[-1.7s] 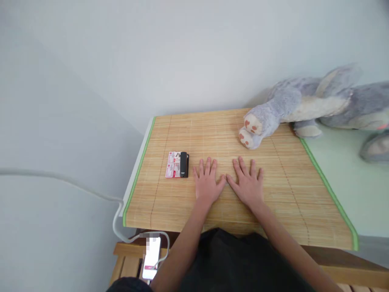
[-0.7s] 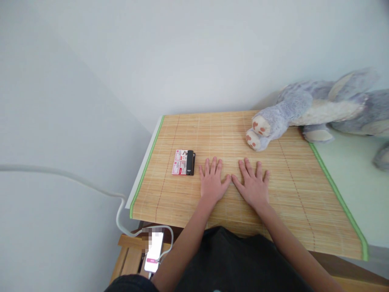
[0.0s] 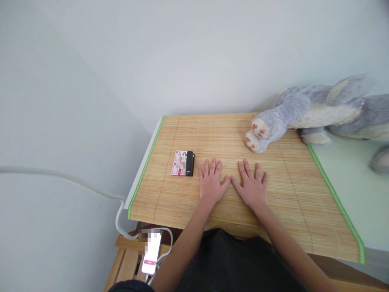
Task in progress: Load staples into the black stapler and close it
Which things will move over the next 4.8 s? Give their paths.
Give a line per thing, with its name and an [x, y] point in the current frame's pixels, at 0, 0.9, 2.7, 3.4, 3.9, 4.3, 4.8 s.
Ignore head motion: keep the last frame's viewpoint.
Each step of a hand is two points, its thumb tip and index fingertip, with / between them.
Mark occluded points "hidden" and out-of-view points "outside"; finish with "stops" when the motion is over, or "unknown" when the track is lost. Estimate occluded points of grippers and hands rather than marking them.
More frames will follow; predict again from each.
black stapler: [190, 164] [190, 164] [215, 165] [234, 160] stops
red and white staple box: [182, 170] [182, 170] [182, 170] [182, 170] [197, 176] [231, 182] [230, 180]
right hand: [236, 179]/[242, 163] [236, 177]/[241, 162] [215, 168]/[216, 161] [261, 161]/[257, 153] [245, 185]/[242, 182] [239, 179]/[239, 185] [236, 179]/[235, 180]

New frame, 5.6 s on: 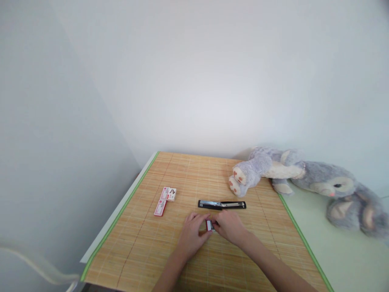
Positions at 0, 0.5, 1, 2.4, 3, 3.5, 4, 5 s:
black stapler: [219, 205] [219, 205] [219, 205] [221, 214] [222, 213] [214, 213] stops
red and white staple box: [210, 225] [224, 225] [219, 228] stops
left hand: [209, 232]/[211, 216] [210, 233]/[211, 219] [208, 220]/[207, 212] stops
right hand: [216, 224]/[215, 227] [233, 230]/[229, 219] [221, 232]/[218, 224] [214, 215]/[212, 214] [222, 224]/[220, 221] [224, 212]/[223, 205] [216, 216]/[216, 210] [214, 216]/[214, 211]

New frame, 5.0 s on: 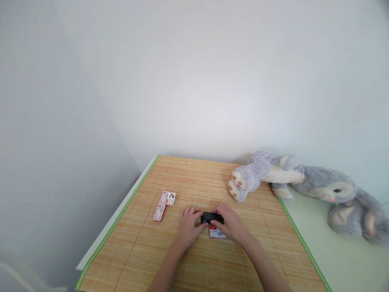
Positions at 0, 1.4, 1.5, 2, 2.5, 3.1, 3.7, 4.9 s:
black stapler: [212, 218] [217, 212] stops
red and white staple box: [159, 213] [161, 211] [159, 212] [191, 219] [211, 217] [210, 216] hidden hidden
red and white staple box: [164, 198] [164, 198] [164, 198] [164, 198] [164, 198] [164, 202] [211, 214] [211, 217]
small white box with black picture: [171, 199] [171, 199] [171, 199] [171, 199] [171, 199] [171, 199] [171, 199] [209, 203]
left hand: [208, 224]/[207, 216] [170, 212]/[168, 204] [161, 215]/[158, 205] [193, 230]/[194, 212] [210, 225]/[211, 205] [168, 209]/[169, 193] [206, 215]/[207, 197] [206, 209]/[204, 199]
right hand: [214, 221]/[213, 216] [225, 210]/[222, 215] [225, 210]/[222, 215] [225, 211]/[221, 212] [223, 214]/[219, 214] [225, 214]/[220, 214] [225, 213]/[221, 212] [213, 232]/[223, 211]

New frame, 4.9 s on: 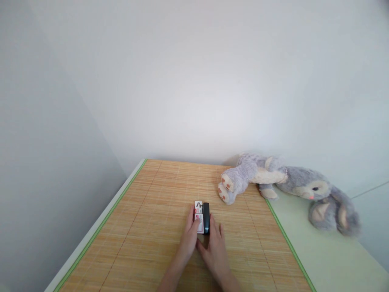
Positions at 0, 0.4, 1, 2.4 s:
black stapler: [207, 218] [239, 220] [254, 220] [254, 219]
red and white staple box: [199, 223] [234, 222] [250, 227] [249, 226]
small white box with black picture: [199, 208] [229, 209] [243, 210] [243, 210]
left hand: [194, 215]/[193, 205] [234, 231]/[224, 208] [249, 243]/[245, 217] [251, 243]/[241, 207]

